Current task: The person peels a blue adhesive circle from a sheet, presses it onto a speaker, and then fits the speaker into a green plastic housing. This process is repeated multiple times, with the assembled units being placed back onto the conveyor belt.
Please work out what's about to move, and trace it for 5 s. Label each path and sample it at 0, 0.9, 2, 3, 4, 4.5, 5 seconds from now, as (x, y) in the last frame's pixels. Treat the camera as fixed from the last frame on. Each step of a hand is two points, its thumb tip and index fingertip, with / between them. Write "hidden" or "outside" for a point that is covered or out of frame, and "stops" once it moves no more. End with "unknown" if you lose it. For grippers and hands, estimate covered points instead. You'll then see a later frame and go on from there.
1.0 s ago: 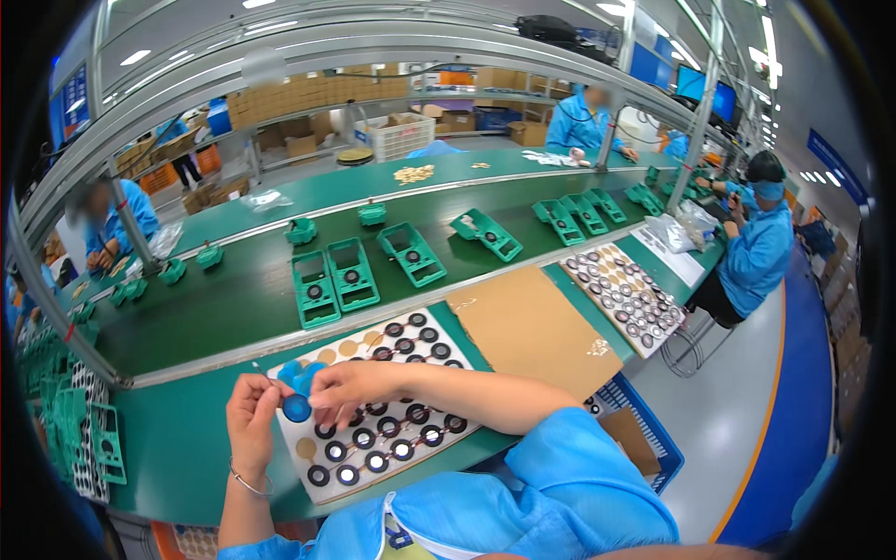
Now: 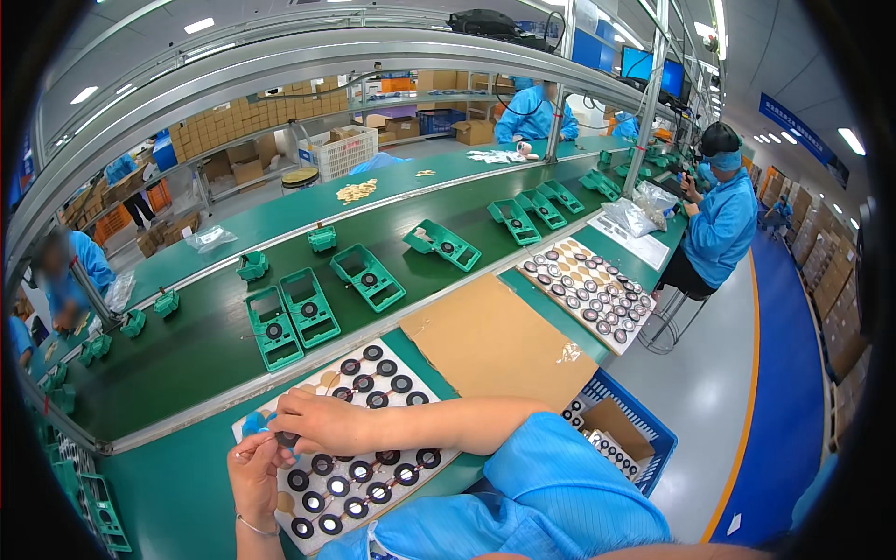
round black speaker: (287, 440) (283, 383) (283, 403) (264, 407) (209, 498) (213, 494) (220, 495)
green plastic housing: (102, 512) (102, 512) (102, 512) (111, 506) (206, 479) stops
left hand: (269, 439)/(275, 434) (267, 447)/(269, 447) (227, 443)/(234, 435) (121, 510)/(107, 514) (252, 495)/(242, 465) (255, 494)/(241, 466) (261, 499)/(242, 470)
right hand: (304, 451)/(278, 430) (307, 392)/(286, 366) (303, 384)/(289, 376) (283, 386)/(275, 375) (271, 479)/(242, 471) (277, 486)/(244, 473) (254, 474)/(250, 457)

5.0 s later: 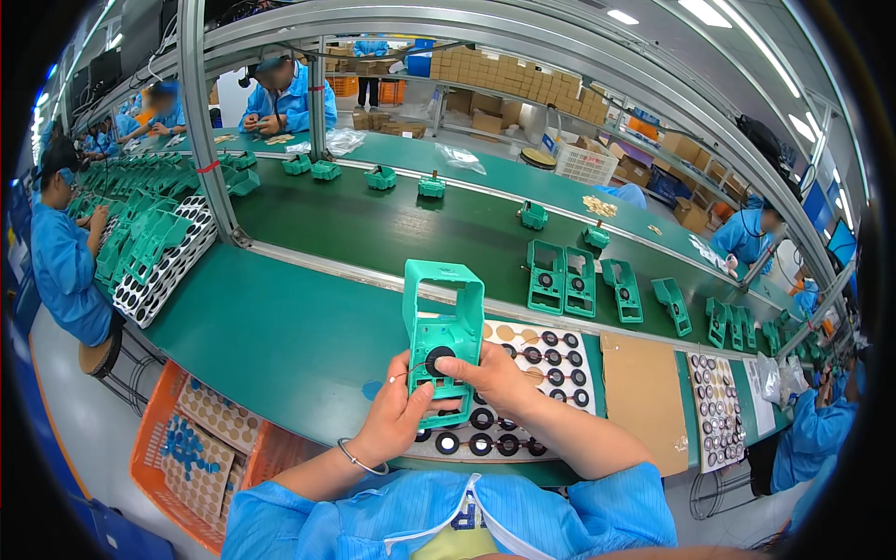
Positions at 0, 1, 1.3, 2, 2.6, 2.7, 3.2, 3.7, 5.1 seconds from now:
round black speaker: (440, 361) (504, 269) stops
green plastic housing: (442, 340) (506, 266) stops
blue adhesive film circle: (372, 391) (372, 391) (381, 382) (463, 347) hidden hidden hidden hidden hidden
left hand: (428, 385)/(427, 352) (382, 369)/(383, 351) (369, 388)/(372, 377) (450, 355)/(459, 340) (442, 345)/(446, 343) (439, 343)/(445, 340) (429, 321)/(440, 322) (423, 306)/(436, 309) (375, 277)/(378, 282)
right hand: (443, 362)/(438, 346) (587, 384)/(583, 377) (531, 378)/(531, 371) (569, 400)/(569, 396) (543, 400)/(542, 396) (539, 400)/(538, 396) (523, 398)/(521, 394) (460, 369)/(466, 358) (427, 328)/(436, 322)

